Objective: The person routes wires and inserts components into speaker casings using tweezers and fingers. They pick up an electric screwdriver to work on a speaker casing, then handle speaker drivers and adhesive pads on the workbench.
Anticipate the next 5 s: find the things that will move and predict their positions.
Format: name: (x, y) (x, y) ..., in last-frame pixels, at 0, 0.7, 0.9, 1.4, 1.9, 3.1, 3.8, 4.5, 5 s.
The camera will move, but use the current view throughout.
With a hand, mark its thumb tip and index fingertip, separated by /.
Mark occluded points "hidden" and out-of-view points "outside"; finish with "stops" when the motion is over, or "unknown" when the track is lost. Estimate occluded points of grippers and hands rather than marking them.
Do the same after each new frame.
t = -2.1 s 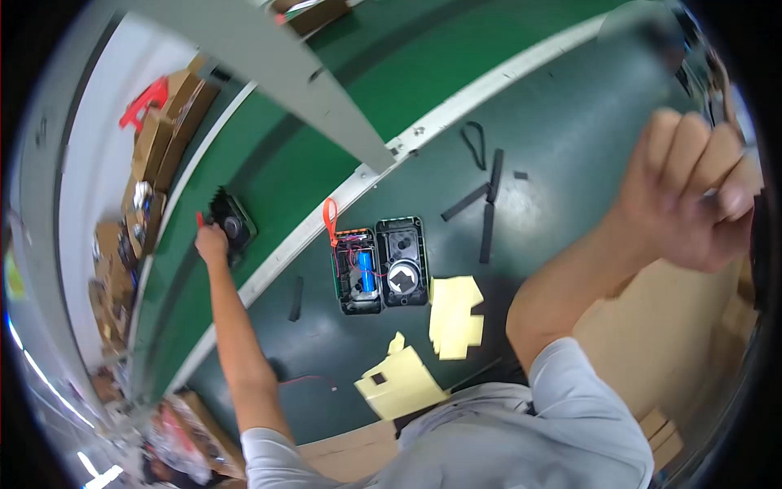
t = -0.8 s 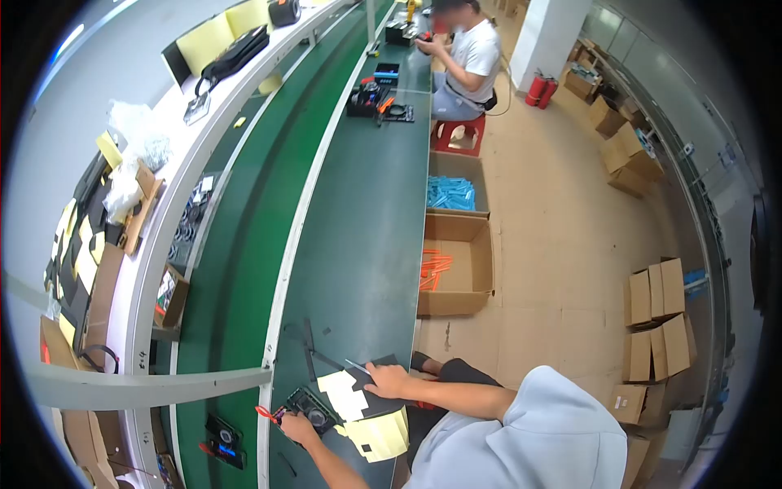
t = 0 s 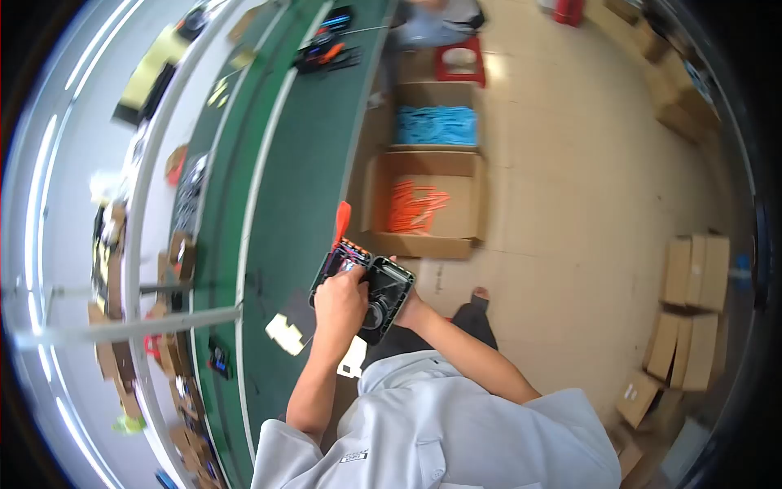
green speaker casing: (363, 290) (567, 157) (516, 103) (582, 29) outside outside outside outside outside
left hand: (363, 286)/(362, 276) (541, 242)/(508, 172) (527, 224)/(497, 150) (538, 85)/(534, 96) (549, 36)/(556, 37) outside outside outside outside
right hand: (396, 256)/(362, 268) (518, 198)/(496, 180) (512, 173)/(486, 160) (567, 81)/(561, 84) (589, 33)/(585, 24) outside outside outside outside

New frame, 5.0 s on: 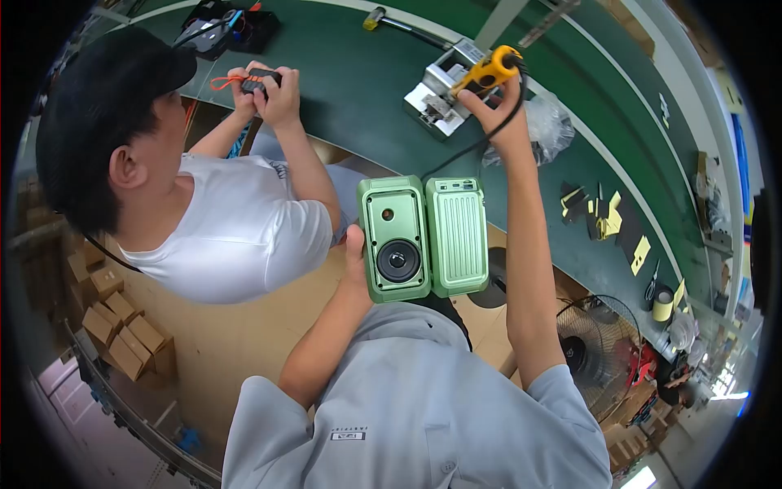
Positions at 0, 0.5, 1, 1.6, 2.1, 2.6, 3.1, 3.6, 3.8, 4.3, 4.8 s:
green speaker casing: (424, 238) (403, 221) (405, 228) (407, 245) (413, 267) (406, 279) (400, 282) (423, 297) (425, 309) (428, 302) (436, 319)
yellow electric screwdriver: (487, 73) (497, 83) (546, 132) (554, 220) (556, 244) (564, 247) (572, 256) (577, 273) (590, 266) (573, 285) (648, 423)
left hand: (337, 228)/(402, 208) (313, 216)/(378, 190) (312, 221)/(378, 191) (309, 241)/(376, 201) (315, 271)/(393, 220) (304, 291)/(373, 236) (305, 295)/(362, 245) (330, 302)/(395, 247) (334, 313)/(406, 261) (336, 305)/(408, 256) (350, 325)/(422, 262)
right hand: (461, 93)/(492, 63) (454, 86)/(471, 67) (505, 120)/(537, 106) (574, 235)/(569, 189) (554, 271)/(576, 216) (578, 268)/(577, 217) (607, 261)/(570, 229) (613, 300)/(595, 232) (562, 274)/(596, 247) (541, 308)/(553, 270) (651, 458)/(681, 401)

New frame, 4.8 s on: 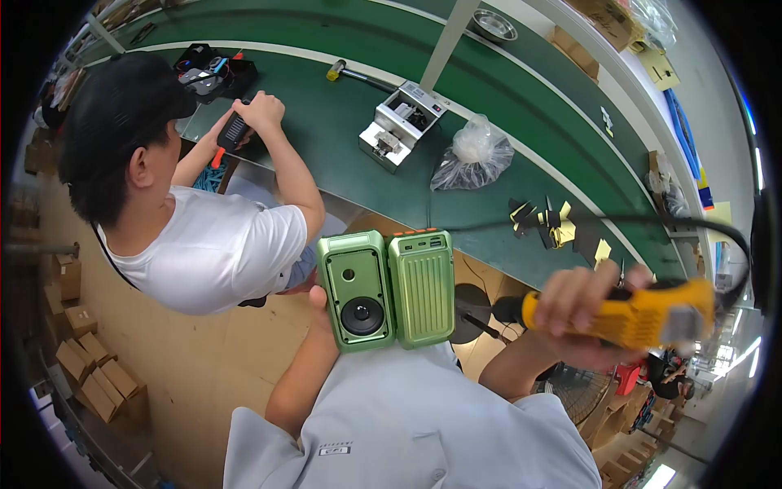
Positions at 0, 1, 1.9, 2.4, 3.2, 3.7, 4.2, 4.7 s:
green speaker casing: (386, 290) (404, 314) (427, 318) (427, 321) (426, 326) (408, 326) (389, 325) (390, 337)
yellow electric screwdriver: (617, 314) (549, 398) (547, 388) (539, 395) (592, 386) (596, 282) (507, 238) (467, 197)
left hand: (309, 293)/(371, 245) (347, 324)/(400, 287) (379, 334)/(423, 302) (375, 332)/(421, 303) (367, 331)/(415, 299) (352, 328)/(397, 297) (335, 328)/(372, 295) (341, 341)/(367, 305)
right hand: (646, 360)/(640, 274) (534, 447)/(578, 371) (516, 402)/(555, 331) (507, 398)/(530, 348) (601, 438)/(645, 349) (610, 324)/(617, 247) (492, 238)/(512, 219) (448, 248)/(451, 254)

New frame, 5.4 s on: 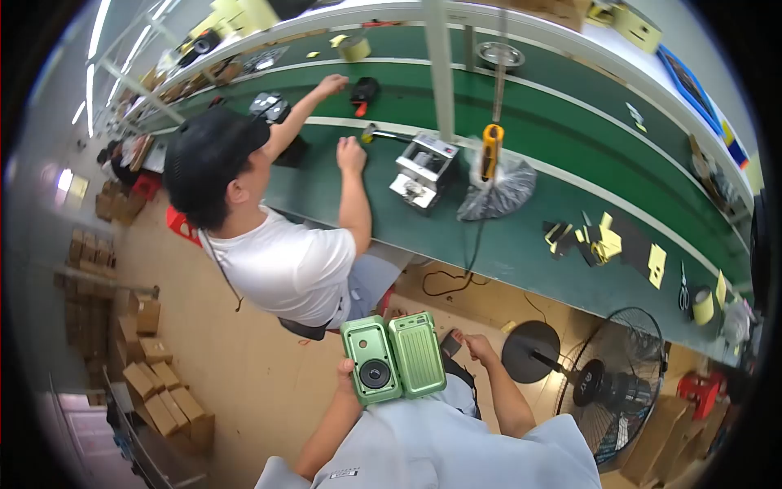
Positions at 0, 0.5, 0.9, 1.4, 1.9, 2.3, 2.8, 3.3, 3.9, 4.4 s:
green speaker casing: (393, 358) (298, 403) (204, 415) (163, 386) (133, 303) (128, 235) (163, 148) (195, 107) (199, 113) (205, 111)
left hand: (347, 361)/(371, 339) (272, 404)/(290, 384) (197, 432)/(197, 412) (156, 403)/(158, 391) (126, 316)/(131, 304) (117, 241)/(125, 232) (157, 150)/(164, 146) (194, 103)/(199, 102) (210, 108)/(206, 105) (214, 111)/(209, 106)
right hand: (464, 334)/(466, 345) (452, 364)/(457, 373) (352, 375)/(364, 377) (235, 327)/(243, 328) (193, 278)/(200, 278) (203, 254)/(201, 259) (185, 194)/(183, 200) (190, 181)/(185, 185) (187, 199)/(183, 201) (180, 203)/(176, 204)

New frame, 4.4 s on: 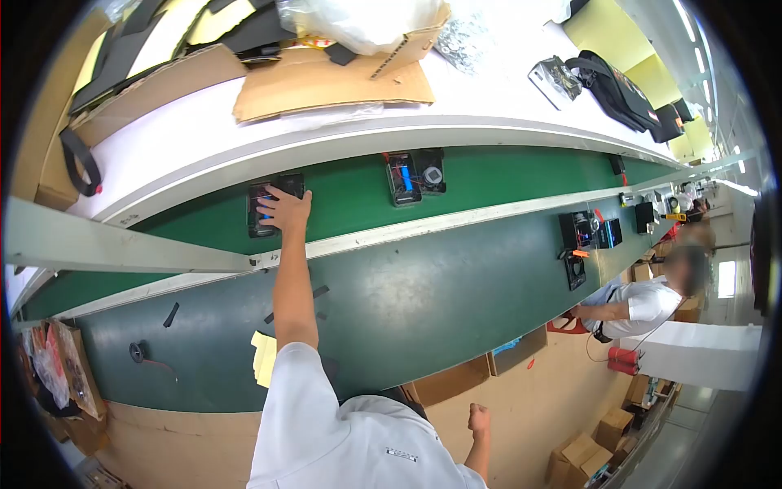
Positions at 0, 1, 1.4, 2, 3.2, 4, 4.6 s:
green speaker casing: (276, 205) (295, 234) stops
black foam pad sheet with yellow backing: (271, 359) (271, 359) (271, 359) (293, 374) (272, 375) stops
metal tweezers: (304, 354) (304, 354) (304, 354) (304, 354) (304, 354) (299, 370) (281, 368)
round speaker driver with wires: (139, 352) (139, 352) (139, 352) (139, 352) (139, 352) (144, 354) (189, 402)
left hand: (307, 196)/(264, 187) (288, 423)/(286, 420) (215, 394)/(216, 394) (309, 413)/(307, 401) (131, 361)/(117, 355) (151, 359)/(133, 342) (197, 409)/(168, 391)
right hand: (472, 405)/(471, 413) (375, 350)/(371, 352) (348, 346)/(347, 346) (331, 396)/(332, 393) (293, 409)/(295, 408) (287, 386)/(298, 385) (285, 387)/(293, 387)

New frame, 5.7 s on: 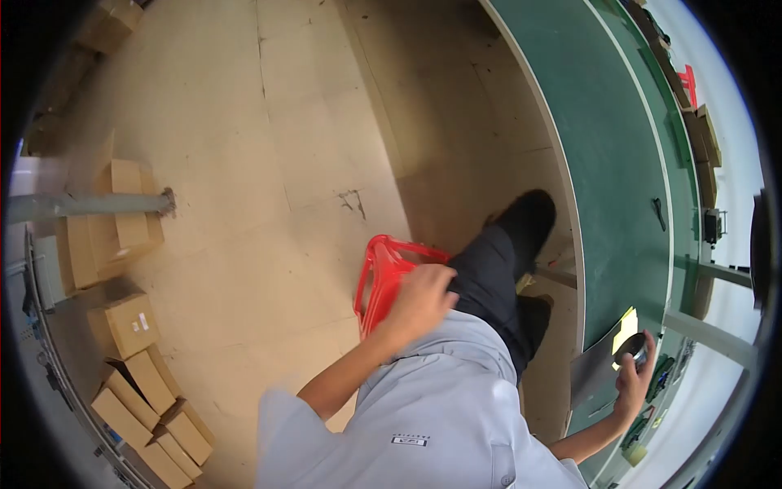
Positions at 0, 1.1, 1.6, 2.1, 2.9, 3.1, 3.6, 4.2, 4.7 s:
yellow backing sheet with one black pad: hidden (517, 275) (517, 275) (515, 273) (498, 253) (490, 232) (449, 136) (645, 226) (640, 236)
left hand: (453, 297)/(451, 272) (387, 267)/(385, 269) (425, 142)/(420, 136) (425, 141)/(419, 137) (375, 279)/(378, 288) (378, 276)/(378, 278) (382, 282)/(380, 280) (403, 257)/(402, 245) (621, 243)/(635, 229)
right hand: (626, 356)/(643, 334) (492, 258)/(498, 262) (500, 276)/(503, 279) (508, 270)/(510, 277) (498, 246)/(502, 246) (495, 240)/(499, 239) (462, 133)/(461, 128) (647, 247)/(662, 250) (627, 300)/(645, 284)

